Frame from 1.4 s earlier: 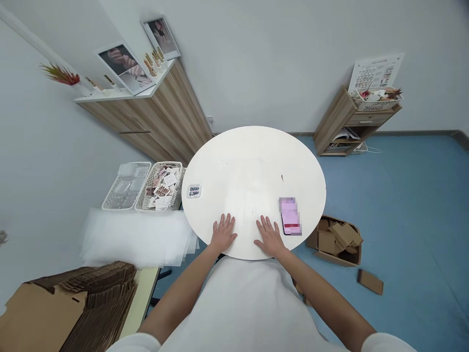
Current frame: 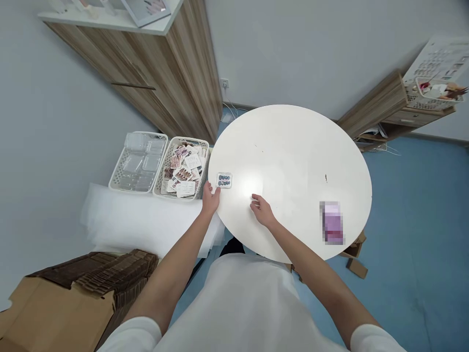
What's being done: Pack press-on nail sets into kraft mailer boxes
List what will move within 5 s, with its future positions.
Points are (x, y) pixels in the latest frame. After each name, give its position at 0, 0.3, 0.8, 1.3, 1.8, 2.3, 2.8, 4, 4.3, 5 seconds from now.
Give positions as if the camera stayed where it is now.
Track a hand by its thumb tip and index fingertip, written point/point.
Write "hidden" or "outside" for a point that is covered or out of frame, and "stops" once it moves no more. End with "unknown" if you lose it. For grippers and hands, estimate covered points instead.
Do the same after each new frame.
clear case of press-on nails: (224, 180) (224, 180) (227, 183) (263, 205) (286, 218) (282, 223) (282, 223) stops
left hand: (219, 187)/(208, 181) (212, 183)/(213, 180) (212, 182)/(219, 184) (249, 205)/(254, 204) (277, 219)/(276, 217) (276, 225)/(276, 224) (270, 249)/(272, 241) (266, 225)/(266, 220) (264, 224)/(262, 217) (278, 240)/(280, 231)
right hand: (253, 205)/(252, 195) (239, 187)/(238, 181) (233, 190)/(232, 182) (274, 218)/(271, 206) (300, 232)/(294, 220) (296, 236)/(290, 225) (291, 249)/(290, 245) (302, 234)/(300, 236) (298, 233)/(298, 233) (293, 240)/(292, 231)

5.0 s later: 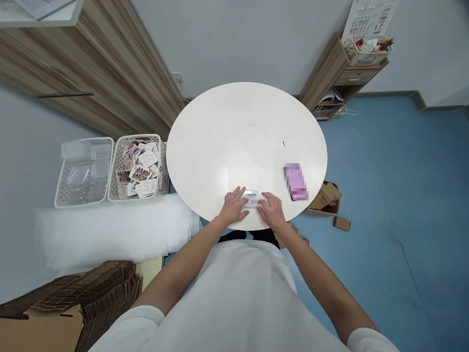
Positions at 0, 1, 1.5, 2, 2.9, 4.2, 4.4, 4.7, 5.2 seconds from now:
clear case of press-on nails: (251, 198) (247, 212) (247, 197) (246, 198) hidden hidden hidden hidden hidden
translucent white foam wrap sheet: (249, 176) (246, 185) (244, 172) (244, 180) (245, 189) (244, 181) (244, 188) (245, 192) (244, 187)
left hand: (247, 211)/(248, 203) (247, 216)/(247, 210) (242, 202)/(244, 195) (232, 192)/(232, 190) (242, 221)/(243, 209) (239, 206)/(245, 190) (238, 212)/(244, 198) (239, 214)/(243, 205) (227, 191)/(228, 190)
right hand: (260, 207)/(259, 200) (251, 215)/(251, 211) (252, 199)/(250, 191) (257, 192)/(257, 185) (253, 220)/(252, 209) (251, 207)/(248, 194) (250, 212)/(248, 201) (250, 214)/(249, 205) (257, 188)/(259, 184)

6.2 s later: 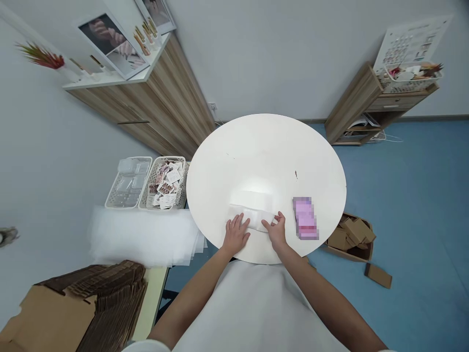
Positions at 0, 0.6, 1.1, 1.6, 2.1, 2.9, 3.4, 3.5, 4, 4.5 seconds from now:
translucent white foam wrap sheet: (251, 213) (255, 207) (249, 202) (250, 204) (246, 203) (249, 203) stops
left hand: (248, 233)/(250, 220) (257, 230)/(259, 217) (256, 235)/(259, 219) (251, 235)/(259, 224) (236, 219)/(226, 212) (246, 216)/(243, 213) (247, 230)/(252, 220) (248, 232)/(253, 221) (244, 227)/(251, 211) (245, 228)/(252, 209)
right hand: (265, 220)/(279, 212) (272, 210)/(273, 210) (261, 208)/(260, 207) (263, 224)/(262, 212) (260, 221)/(257, 208) (257, 221)/(255, 209) (254, 217)/(253, 212) (252, 213)/(253, 212) (256, 212)/(255, 212) (257, 223)/(250, 208)

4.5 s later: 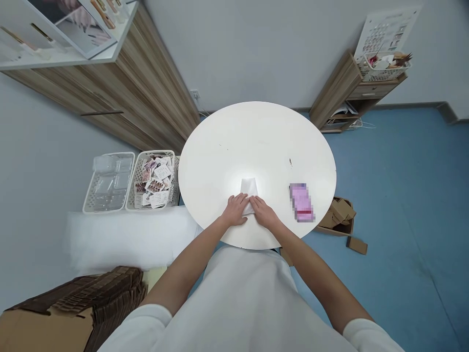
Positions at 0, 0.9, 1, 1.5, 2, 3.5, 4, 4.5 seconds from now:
translucent white foam wrap sheet: (248, 196) (246, 212) (245, 211) (245, 204) (245, 203) (193, 177) stops
left hand: (245, 219)/(250, 200) (244, 232)/(247, 216) (245, 227)/(247, 216) (239, 209)/(234, 203) (236, 207)/(231, 203) (188, 190)/(185, 182) (189, 191)/(182, 181) (190, 193)/(179, 184)
right hand: (256, 213)/(248, 199) (253, 226)/(247, 220) (252, 224)/(248, 218) (249, 204)/(251, 196) (258, 210)/(259, 200) (198, 187)/(201, 177) (195, 187)/(199, 176) (204, 196)/(208, 185)

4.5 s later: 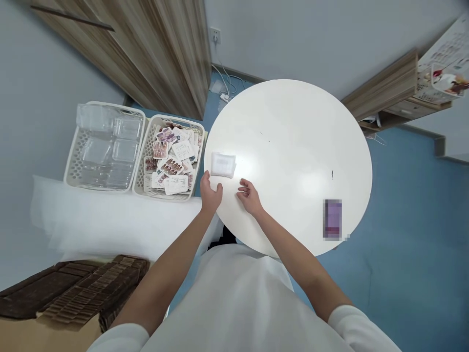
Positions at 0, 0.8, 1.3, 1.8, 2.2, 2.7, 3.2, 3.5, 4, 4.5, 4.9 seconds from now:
kraft cardboard mailer box: (48, 332) (48, 332) (48, 332) (45, 339) (38, 340) outside outside (84, 334) (277, 224) (288, 212) (285, 204)
left hand: (219, 185)/(208, 171) (235, 262)/(232, 253) outside outside outside outside outside (96, 351)/(72, 333) (237, 255)/(232, 245) (267, 226)/(260, 214) (261, 216)/(257, 207)
right hand: (239, 193)/(242, 179) (263, 237)/(259, 231) (168, 310)/(160, 303) (85, 336)/(67, 327) (69, 331)/(71, 325) outside outside outside (343, 262)/(336, 247) (327, 243)/(325, 234) (317, 236)/(317, 226)

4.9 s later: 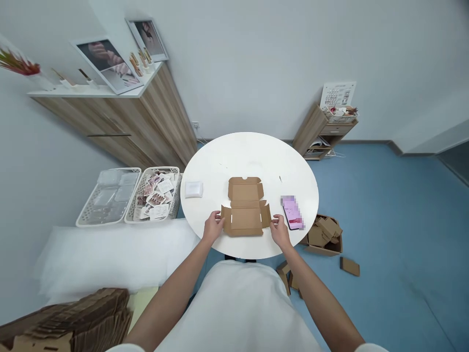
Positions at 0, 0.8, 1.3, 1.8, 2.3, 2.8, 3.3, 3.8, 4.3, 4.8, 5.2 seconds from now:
left hand: (223, 219)/(220, 213) (234, 234)/(240, 228) (234, 230)/(239, 229) (240, 231)/(240, 208) (240, 233)/(240, 209) (225, 237)/(211, 222) (227, 229)/(223, 224) (232, 226)/(230, 225) (227, 227)/(226, 222) (226, 226)/(225, 221) (234, 242)/(228, 211)
right hand: (273, 224)/(273, 217) (262, 201)/(261, 193) (260, 199)/(256, 193) (263, 205)/(255, 200) (254, 227)/(249, 203) (255, 233)/(247, 208) (253, 233)/(246, 211) (250, 236)/(245, 211) stops

